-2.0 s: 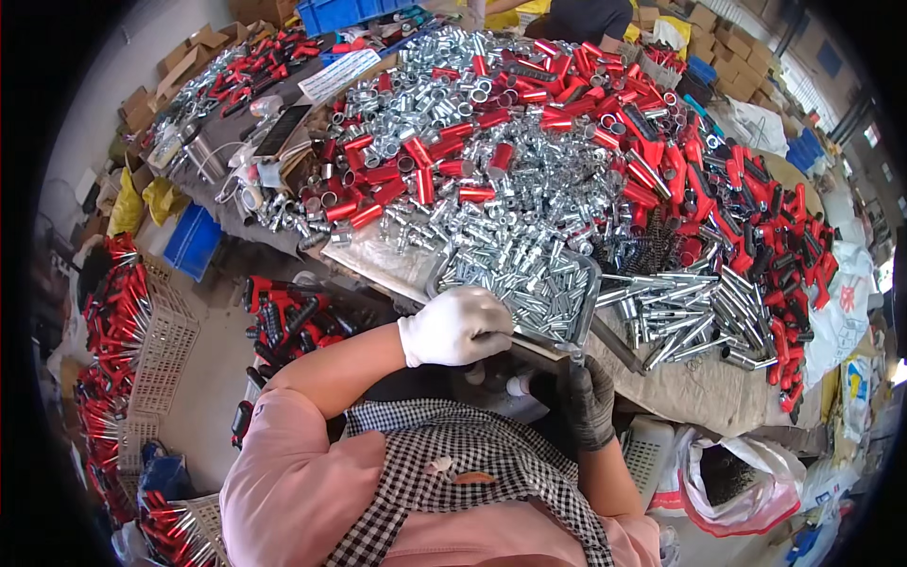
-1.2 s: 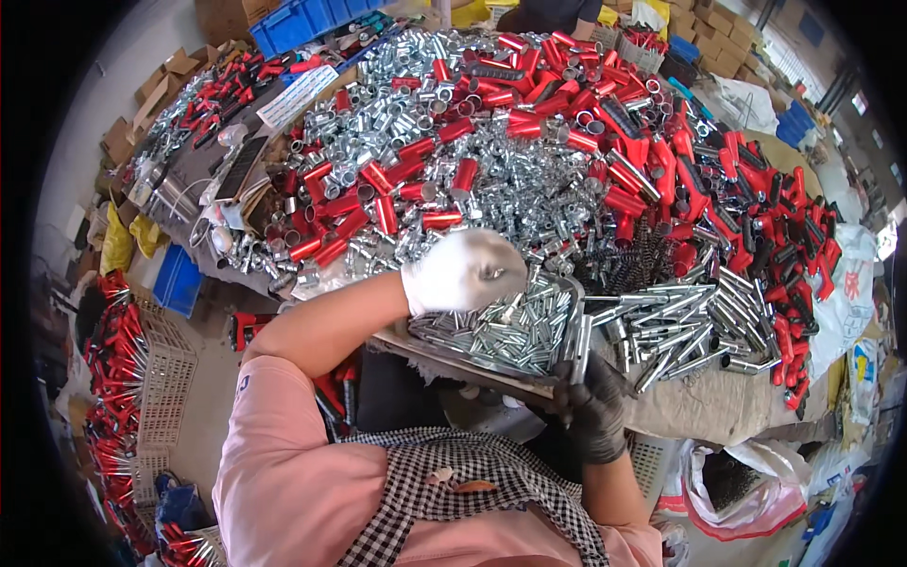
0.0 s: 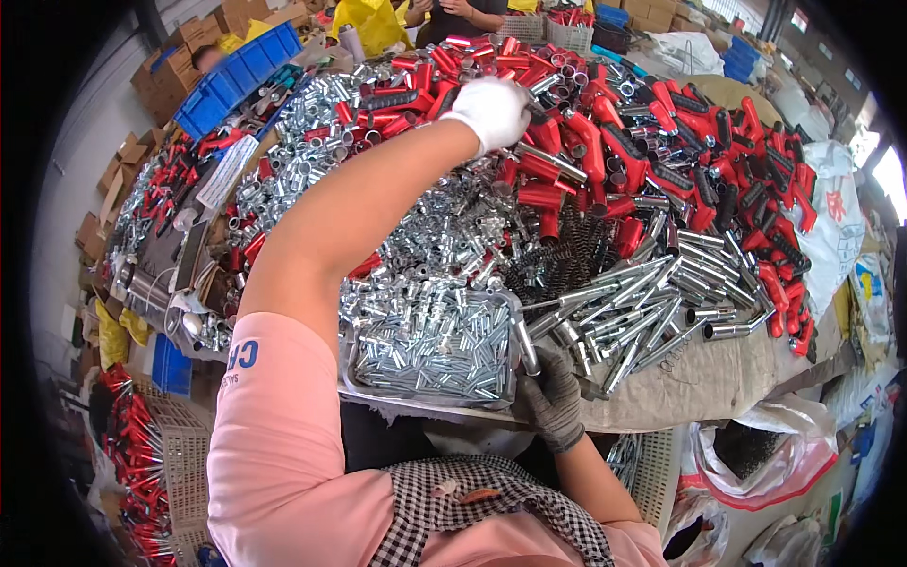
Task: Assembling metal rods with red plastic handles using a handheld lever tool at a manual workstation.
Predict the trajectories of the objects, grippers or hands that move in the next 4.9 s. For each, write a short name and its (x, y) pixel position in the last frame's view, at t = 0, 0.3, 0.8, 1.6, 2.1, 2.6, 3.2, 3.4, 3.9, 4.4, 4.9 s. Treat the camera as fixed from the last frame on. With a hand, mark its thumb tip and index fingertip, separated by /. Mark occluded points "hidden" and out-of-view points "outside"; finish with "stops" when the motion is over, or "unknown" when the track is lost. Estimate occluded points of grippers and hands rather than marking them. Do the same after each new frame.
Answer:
slim steel inner tube: (526, 344) (524, 358) (517, 361) (457, 448) (459, 445) (485, 441) (514, 419) (508, 424) (482, 462) (509, 464) (580, 430)
left hand: (524, 114)/(513, 109) (549, 83)/(556, 72) (536, 68)/(544, 55) (463, 473)/(474, 444) (458, 450)/(453, 445) (424, 246)/(385, 216) (360, 281)/(372, 286) (362, 329)/(370, 313) (442, 478)/(459, 447) (477, 470)/(485, 453) (552, 314)/(546, 300)
right hand: (520, 381)/(526, 353) (519, 388)/(526, 358) (511, 393)/(519, 360) (455, 487)/(464, 409) (476, 478)/(472, 439) (504, 479)/(505, 444) (518, 456)/(526, 421) (520, 463)/(524, 427) (507, 476)/(506, 460) (483, 486)/(497, 428) (575, 457)/(585, 432)

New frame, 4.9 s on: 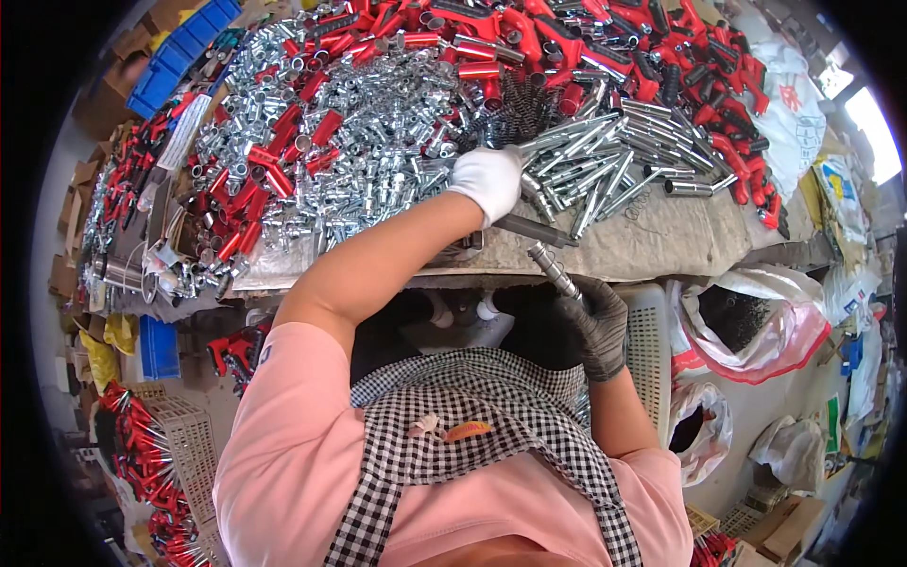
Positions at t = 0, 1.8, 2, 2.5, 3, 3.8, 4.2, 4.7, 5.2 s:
slim steel inner tube: (558, 276) (492, 284) (492, 306) hidden hidden hidden hidden hidden hidden
steel outer barrel: hidden (394, 253) (410, 288) (444, 329) (516, 273) (467, 317) (465, 328) (461, 334) (459, 269)
left hand: (512, 175)/(504, 165) (374, 243)/(360, 220) (374, 268)/(380, 256) (432, 314)/(438, 326) (456, 208)/(470, 193) (438, 309)/(432, 300) (444, 323)/(436, 319) (441, 324)/(432, 321) (428, 285)/(411, 269)
right hand: (558, 303)/(565, 281) (498, 309)/(503, 285) (488, 323)/(492, 297) (454, 356)/(458, 301) (520, 309)/(529, 288) (480, 344)/(488, 317) (467, 354)/(475, 322) (461, 352)/(463, 316) (462, 295)/(458, 248)

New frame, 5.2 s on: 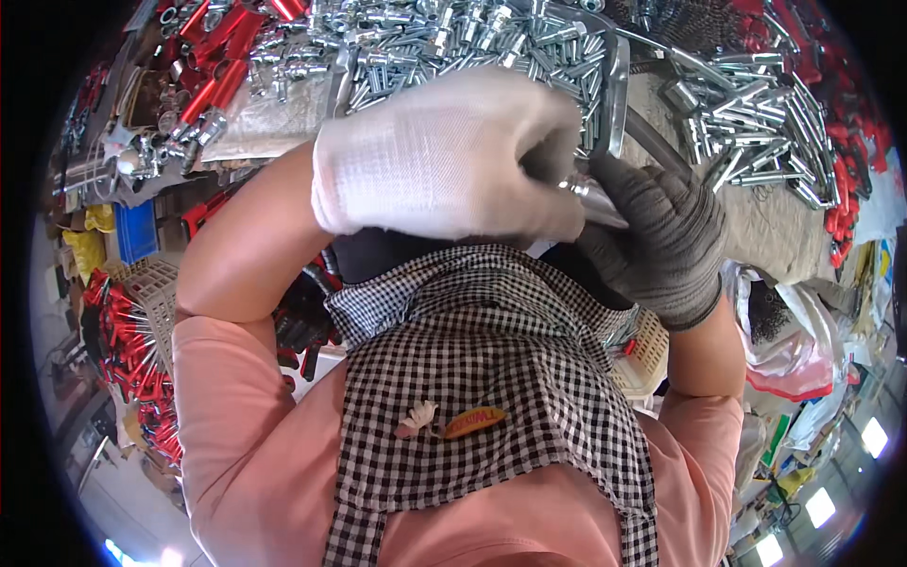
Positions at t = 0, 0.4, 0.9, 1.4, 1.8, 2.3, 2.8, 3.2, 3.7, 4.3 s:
steel outer barrel: (592, 200) (586, 176) (586, 151) (585, 151) (587, 261) (574, 319) (789, 258) (705, 245) (564, 314) (518, 297)
left hand: (541, 214)/(517, 178) (524, 194)/(495, 152) (548, 173)/(504, 124) (542, 168)/(482, 132) (544, 271)/(539, 255) (551, 320)/(561, 304) (556, 295)/(569, 268) (557, 288)/(579, 234) (528, 333)/(511, 302) (493, 322)/(483, 285)
right hand: (569, 226)/(593, 161) (578, 201)/(594, 139) (583, 184)/(587, 116) (584, 169)/(591, 106) (599, 304)/(565, 237) (590, 344)/(567, 303) (746, 267)/(773, 262) (696, 293)/(731, 268) (577, 332)/(588, 303) (548, 331)/(550, 276)

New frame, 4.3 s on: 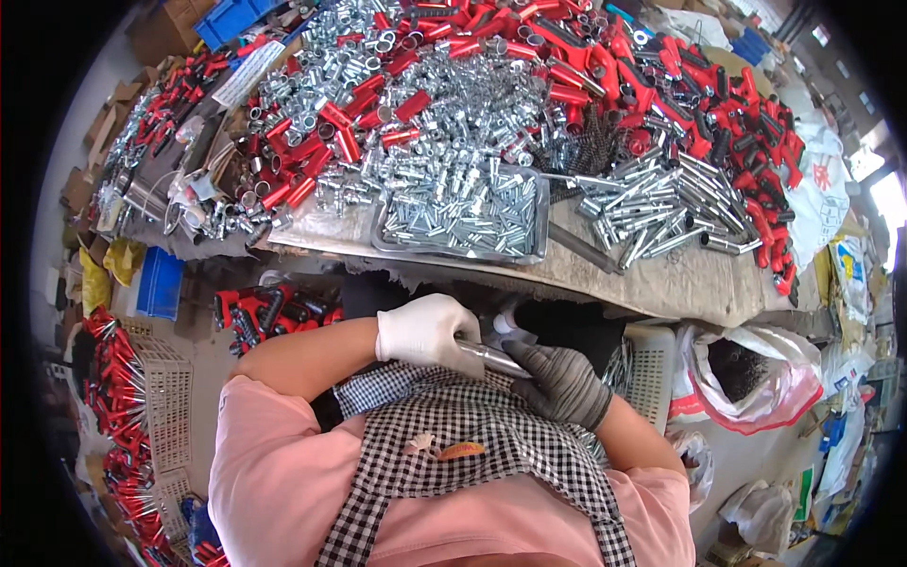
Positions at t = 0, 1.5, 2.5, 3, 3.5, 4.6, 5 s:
steel outer barrel: (492, 359) (454, 302) (445, 357) (454, 371) (447, 309) hidden hidden
red metal sleeve: (335, 115) (405, 237) (448, 305) (477, 312) (478, 288) (452, 242) (454, 241)
red and black pistol-grip handle: (565, 44) (565, 44) (565, 44) (565, 44) (565, 44) (558, 47) (608, 64)
left hand: (473, 372)/(466, 353) (383, 232)/(408, 201) (454, 270)/(480, 261) (482, 342)/(486, 338) (486, 317)/(472, 302) (465, 264)/(448, 251) (466, 262)/(452, 246)
right hand: (517, 387)/(513, 342) (485, 345)/(464, 315) (456, 371)/(442, 338) (567, 211)/(568, 202) (572, 223)/(569, 202) (554, 25)/(574, 36) (593, 69)/(609, 50)

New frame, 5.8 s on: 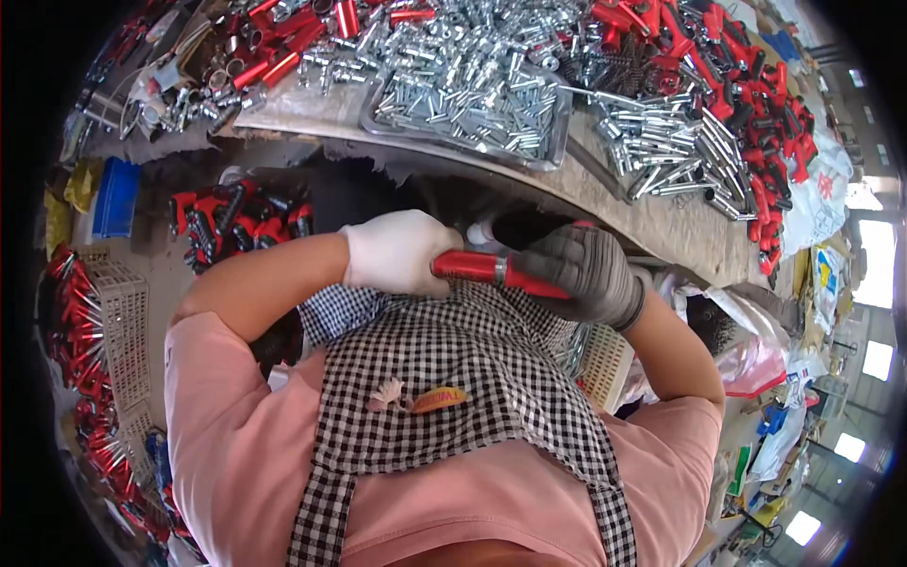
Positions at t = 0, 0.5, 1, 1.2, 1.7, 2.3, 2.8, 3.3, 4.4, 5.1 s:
steel outer barrel: hidden (349, 182) (356, 126) (352, 130) (343, 141) (357, 173) (348, 190) (340, 207) hidden hidden
red metal sleeve: (468, 266) (477, 236) (490, 201) (477, 204) (483, 201) (472, 241) (472, 263) (464, 249) (470, 208) (476, 252)
red and black pistol-grip handle: (546, 281) (537, 293) (541, 276) (542, 239) (538, 262) (538, 265) (549, 263) (525, 269) (543, 249) (552, 265)
left hand: (436, 287)/(435, 267) (441, 221)/(436, 215) (455, 170)/(448, 167) (440, 208)/(438, 195) (439, 189)/(436, 176) (432, 239)/(433, 219) (436, 301)/(423, 284) (430, 248)/(420, 238) (414, 206)/(411, 190) (433, 301)/(413, 281)
right hand: (537, 288)/(517, 260) (525, 259)/(501, 259) (549, 228)/(496, 221) (528, 244)/(517, 210) (528, 238)/(500, 224) (523, 282)/(510, 249) (546, 280)/(521, 258) (507, 287)/(497, 248) (535, 243)/(496, 210) (542, 280)/(520, 244)

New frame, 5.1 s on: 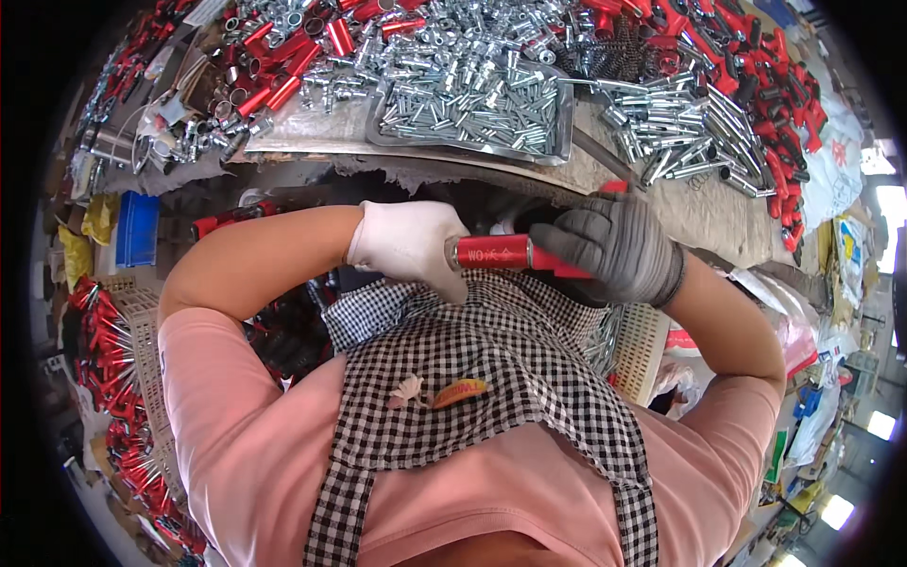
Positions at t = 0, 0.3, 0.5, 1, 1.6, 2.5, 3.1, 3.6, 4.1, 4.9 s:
steel outer barrel: hidden (338, 159) (348, 86) hidden hidden (368, 178) (362, 186) (369, 146) (379, 101) (459, 210)
red metal sleeve: (492, 252) (478, 208) (464, 201) (501, 195) (480, 234) (486, 222) (476, 218) (406, 198) (429, 167) hidden
red and black pistol-grip handle: (570, 259) (548, 260) (519, 295) (569, 243) (549, 254) (541, 276) (538, 243) (466, 268) (471, 230) (370, 300)
left hand: (453, 303)/(433, 286) (432, 187)/(425, 179) (435, 152)/(428, 142) (441, 192)/(451, 168) (444, 256)/(432, 241) (446, 226)/(437, 205) (441, 210)/(433, 200) (384, 170)/(377, 164) (329, 114)/(374, 108) (469, 227)/(473, 227)
right hand: (560, 275)/(533, 241) (534, 245)/(508, 225) (523, 234)/(461, 238) (556, 250)/(529, 209) (522, 250)/(514, 222) (529, 261)/(518, 243) (526, 272)/(508, 236) (480, 234)/(426, 228) (455, 249)/(455, 172) (526, 86)/(518, 75)

